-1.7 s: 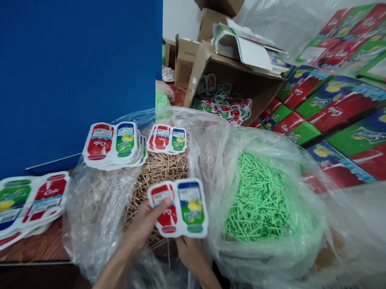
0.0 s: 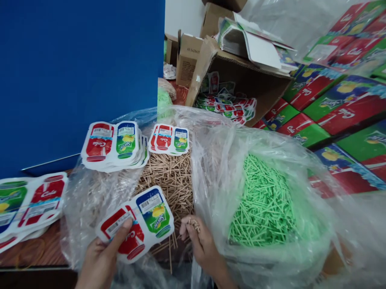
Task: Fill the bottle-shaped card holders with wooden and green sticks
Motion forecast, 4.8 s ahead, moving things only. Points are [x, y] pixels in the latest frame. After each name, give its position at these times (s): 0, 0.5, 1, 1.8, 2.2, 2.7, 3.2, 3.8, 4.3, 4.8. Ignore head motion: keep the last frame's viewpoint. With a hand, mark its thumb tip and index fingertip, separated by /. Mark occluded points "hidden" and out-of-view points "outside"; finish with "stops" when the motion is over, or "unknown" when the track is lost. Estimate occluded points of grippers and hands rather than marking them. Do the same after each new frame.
red and green bottle-shaped card holder: [136, 224] [147, 230] [150, 231] [158, 236] [159, 237] [151, 231] [148, 248] [149, 249] [175, 266] [178, 265]
bunch of wooden sticks: [194, 226] [196, 231] [198, 233] [197, 236] [197, 236] [190, 227] [192, 232] [194, 223] [189, 224] [183, 221]
left hand: [134, 222]/[130, 216] [147, 228]/[143, 222] [152, 224]/[148, 226] [162, 227]/[156, 224] [160, 222]/[156, 224] [150, 219]/[146, 221] [142, 226]/[144, 233] [142, 227]/[145, 231] [174, 246]/[174, 242] [177, 245]/[178, 246]
right hand: [189, 225]/[181, 224] [192, 231]/[184, 229] [194, 233]/[185, 227] [193, 236]/[184, 230] [193, 237]/[184, 231] [190, 226]/[182, 219] [187, 225]/[181, 225] [190, 222]/[187, 215] [188, 211]/[181, 214] [180, 212]/[172, 218]

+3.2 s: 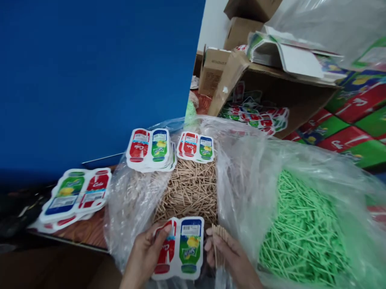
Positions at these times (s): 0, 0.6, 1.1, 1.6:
red and green bottle-shaped card holder: [177, 248] [177, 249] [201, 273] [205, 272]
bunch of wooden sticks: [219, 242] [218, 234] [220, 233] [213, 229]
left hand: [173, 226]/[173, 233] [172, 227]/[172, 231] [200, 253]/[199, 249] [204, 252]/[204, 253]
right hand: [214, 233]/[206, 233] [216, 232]/[211, 223] [220, 219]/[210, 221] [210, 219]/[200, 223]

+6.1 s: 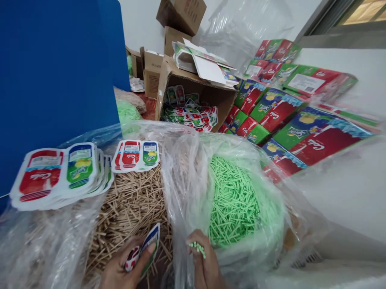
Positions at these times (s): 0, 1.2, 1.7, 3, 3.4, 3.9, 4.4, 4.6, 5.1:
red and green bottle-shaped card holder: hidden [157, 263] [157, 266] [157, 270] [147, 259] [163, 247] [161, 253] [150, 258] [138, 261]
bunch of green sticks: [198, 248] [191, 248] [189, 243] [172, 234] [184, 231] [187, 243] [181, 239] [170, 243] hidden
right hand: [196, 250]/[184, 245] [188, 250]/[178, 251] [196, 232]/[189, 231] [172, 217]/[169, 220] [187, 218]/[184, 218] [187, 241]/[181, 239] [181, 235]/[169, 234] [177, 246]/[174, 223] [144, 265]/[147, 243]

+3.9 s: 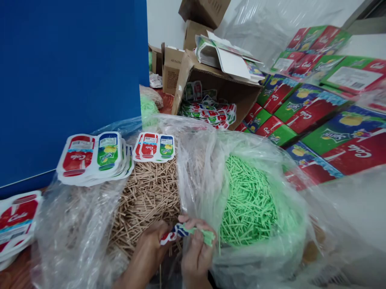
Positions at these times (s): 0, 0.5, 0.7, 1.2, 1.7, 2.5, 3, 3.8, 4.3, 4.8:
red and green bottle-shaped card holder: [174, 234] [173, 239] [164, 241] [153, 241] [100, 200] [92, 162] [92, 155] stops
red and green bottle-shaped card holder: [156, 147] [156, 147] [156, 147] [156, 147] [156, 147] [156, 147] [156, 148] [157, 195] [124, 247] outside
bunch of green sticks: [200, 234] [194, 229] [183, 231] hidden hidden hidden hidden hidden hidden hidden
left hand: [174, 232]/[167, 244] [176, 235]/[174, 242] [174, 243]/[175, 235] [156, 246]/[156, 231] [63, 205]/[75, 194] [107, 147]/[114, 139] [152, 137]/[148, 133] [141, 187]/[130, 192] [108, 240]/[110, 250] outside
right hand: [200, 232]/[194, 229] [194, 226]/[182, 223] [191, 235]/[187, 213] [160, 246]/[162, 227] [110, 193]/[110, 189] [131, 163]/[128, 159] [188, 188]/[181, 185] [180, 200]/[174, 190] [160, 226]/[151, 229] [175, 239]/[167, 231]

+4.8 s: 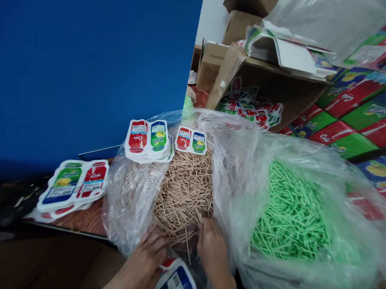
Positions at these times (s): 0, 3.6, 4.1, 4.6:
red and green bottle-shaped card holder: [174, 275] [150, 216] [145, 214] [150, 219]
bunch of wooden sticks: hidden [203, 239] [204, 225] [204, 219]
left hand: [156, 269]/[173, 263] [145, 210]/[137, 215] [141, 209]/[135, 206] [144, 210]/[140, 207]
right hand: [205, 225]/[196, 216] [199, 241]/[193, 239] [202, 219]/[193, 218] [200, 211]/[198, 223]

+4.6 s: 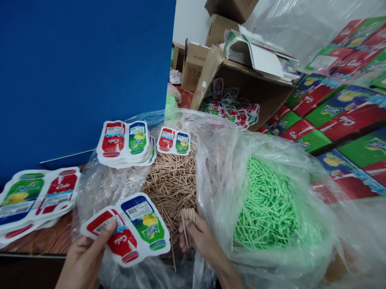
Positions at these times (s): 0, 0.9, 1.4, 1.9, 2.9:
red and green bottle-shaped card holder: [127, 230] [156, 226] [161, 224] [164, 224] hidden
bunch of wooden sticks: [188, 222] [204, 228] [204, 228] [205, 229] [209, 223]
left hand: [118, 221]/[116, 219] [157, 225]/[148, 222] [164, 223]/[151, 221] [165, 219]/[154, 220] unknown
right hand: [183, 215]/[181, 227] [199, 227]/[189, 229] [198, 226]/[190, 225] [201, 228]/[191, 226] [204, 223]/[194, 224]

